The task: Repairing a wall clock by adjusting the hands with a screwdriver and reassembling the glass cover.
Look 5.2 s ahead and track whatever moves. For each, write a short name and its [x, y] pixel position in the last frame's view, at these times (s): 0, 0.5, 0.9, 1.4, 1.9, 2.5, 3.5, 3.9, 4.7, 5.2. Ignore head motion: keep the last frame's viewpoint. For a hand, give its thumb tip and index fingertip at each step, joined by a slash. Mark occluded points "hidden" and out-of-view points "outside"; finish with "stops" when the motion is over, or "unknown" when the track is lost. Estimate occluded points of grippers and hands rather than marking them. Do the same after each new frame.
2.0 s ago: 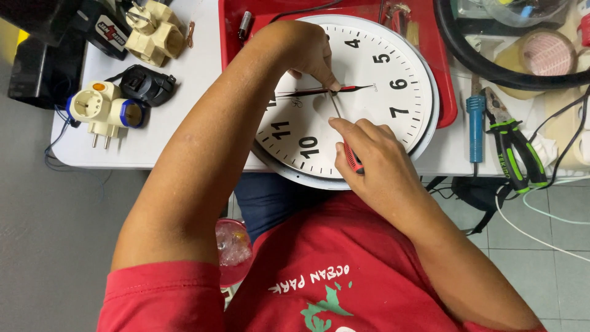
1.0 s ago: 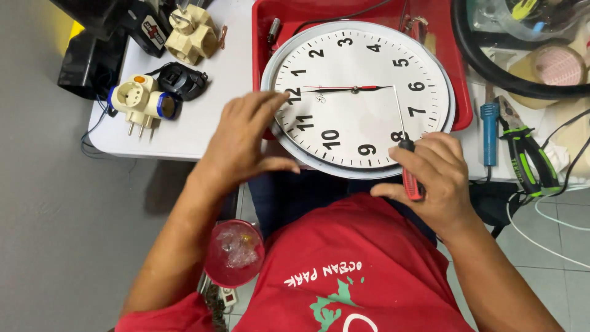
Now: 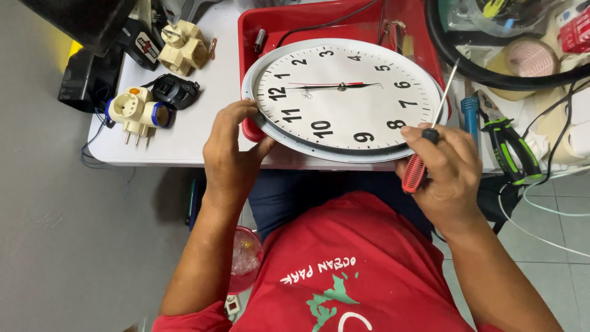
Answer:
white round wall clock: [343, 90] [351, 92] [351, 93] [342, 102] [343, 99] [342, 98] [343, 99] [343, 92] stops
red-handled screwdriver: [427, 143] [468, 137] [467, 138] [413, 161] [447, 138] [429, 122] [402, 156] [426, 139] [429, 132] [428, 132]
left hand: [280, 129]/[255, 111] [283, 128]/[254, 118] [284, 128]/[254, 120] [284, 156]/[268, 150] [277, 105]/[292, 80] [279, 109]/[290, 108] [304, 183]/[272, 118] [271, 123]/[266, 107] [258, 125]/[257, 107] [253, 131]/[256, 108]
right hand: [390, 161]/[406, 135] [427, 139]/[446, 131] [425, 142]/[445, 131] [385, 175]/[395, 156] [424, 171]/[428, 140] [412, 146]/[414, 123] [382, 176]/[387, 152] [397, 143]/[408, 129] [392, 139]/[410, 123] [393, 139]/[410, 124]

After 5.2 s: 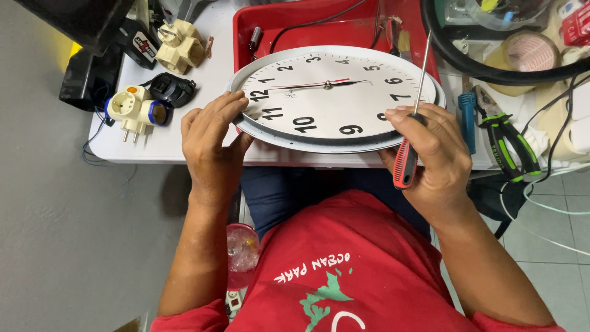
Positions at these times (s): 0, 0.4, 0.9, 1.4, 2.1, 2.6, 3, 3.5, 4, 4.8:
white round wall clock: [329, 89] [329, 90] [330, 90] [330, 89] [326, 100] [314, 102] [287, 97] [292, 73] [299, 78] [292, 88]
red-handled screwdriver: [414, 127] [414, 128] [414, 127] [420, 124] [409, 146] [322, 180] [408, 176] [466, 170] [448, 160] [415, 111]
left hand: [244, 128]/[245, 105] [247, 123]/[245, 105] [245, 123]/[245, 104] [246, 124]/[234, 105] [262, 132]/[237, 130] [282, 165]/[279, 151] [217, 153]/[223, 138] [187, 98]/[206, 87] [188, 101]/[212, 104] [189, 93]/[203, 99]
right hand: [380, 135]/[394, 119] [378, 135]/[393, 118] [379, 136]/[394, 119] [384, 133]/[399, 116] [376, 156]/[387, 141] [310, 194]/[304, 180] [383, 207]/[390, 174] [464, 184]/[472, 158] [440, 175]/[439, 162] [410, 116]/[414, 98]

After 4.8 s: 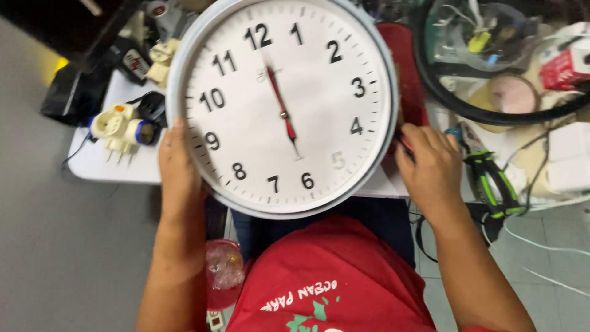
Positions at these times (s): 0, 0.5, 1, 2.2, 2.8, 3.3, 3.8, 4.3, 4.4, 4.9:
white round wall clock: [284, 114] [272, 105] [273, 115] [290, 119] [298, 120] [296, 132] [293, 133] [301, 133] stops
red-handled screwdriver: [405, 143] [389, 87] stops
left hand: [179, 120]/[194, 123] [176, 99]/[198, 110] [176, 110]/[197, 120] [187, 118]/[206, 118] [190, 118]/[203, 108] [207, 124]/[215, 122] [205, 123]/[196, 111] [216, 106]/[215, 77] [211, 110]/[215, 78] [263, 114]/[281, 91]
right hand: [400, 145]/[403, 129] [392, 135]/[395, 121] [400, 134]/[400, 129] [388, 193]/[391, 189] [389, 196]/[389, 189] [306, 206]/[308, 178] [314, 190]/[295, 177] [316, 188]/[299, 179] [319, 187]/[302, 178] [327, 180]/[307, 174]

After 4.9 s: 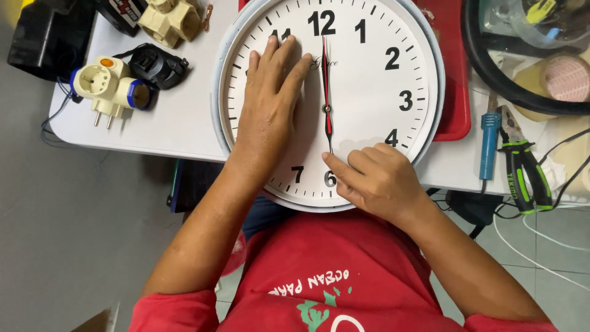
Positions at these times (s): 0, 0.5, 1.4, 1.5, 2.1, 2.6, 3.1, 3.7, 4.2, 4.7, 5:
left hand: [282, 83]/[306, 57] [276, 86]/[308, 57] [274, 92]/[314, 59] [271, 95]/[315, 59] [246, 76]/[243, 36] [226, 90]/[216, 75] [226, 86]/[219, 71] [228, 86]/[220, 69] [228, 89]/[224, 75] [228, 90]/[208, 66] [230, 95]/[208, 67]
right hand: [347, 166]/[326, 157] [345, 167]/[326, 157] [345, 165]/[326, 156] [344, 166]/[326, 157] [348, 170]/[332, 157] [372, 169]/[358, 147] [525, 131]/[526, 121] [513, 110]/[491, 99] [522, 158]/[514, 150] [494, 103]/[515, 63] [483, 85]/[475, 44]

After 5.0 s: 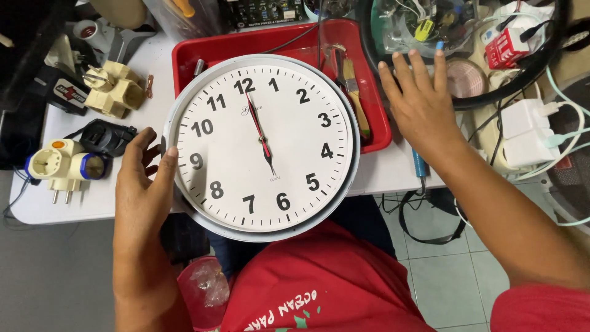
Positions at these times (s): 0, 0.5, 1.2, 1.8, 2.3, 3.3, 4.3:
clear round glass cover: [404, 30] [405, 27] [410, 24] [341, 93] [339, 90] [317, 117] [470, 38]
left hand: [171, 150]/[151, 129] [166, 162]/[145, 139] [173, 148]/[178, 124] [206, 133]/[218, 113] [207, 131]/[218, 114] [225, 136]/[314, 126] [410, 176]/[389, 103]
right hand: [401, 95]/[382, 64] [410, 79]/[402, 54] [493, 80]/[475, 60] [426, 121]/[409, 104] [428, 119]/[412, 106] [421, 128]/[400, 125] [543, 132]/[519, 116]

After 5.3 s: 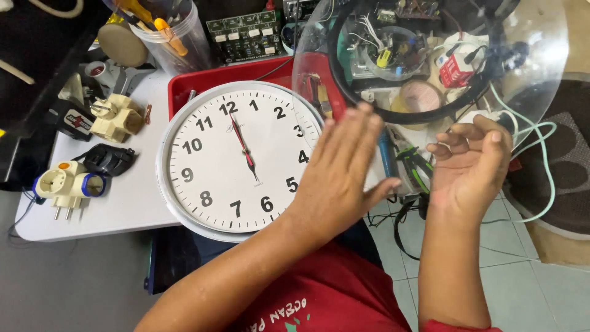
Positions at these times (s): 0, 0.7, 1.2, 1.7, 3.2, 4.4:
clear round glass cover: [426, 69] [409, 68] [356, 104] [350, 105] [249, 119] [266, 117]
left hand: [402, 181]/[378, 118] [339, 212]/[354, 191] [244, 144]/[260, 128] [242, 152]/[255, 148] [145, 148]/[169, 119] [156, 152]/[184, 126]
right hand: [493, 136]/[477, 122] [483, 131]/[467, 123] [441, 135]/[422, 128] [434, 137]/[417, 139] [302, 182]/[287, 179] [316, 188]/[309, 189]

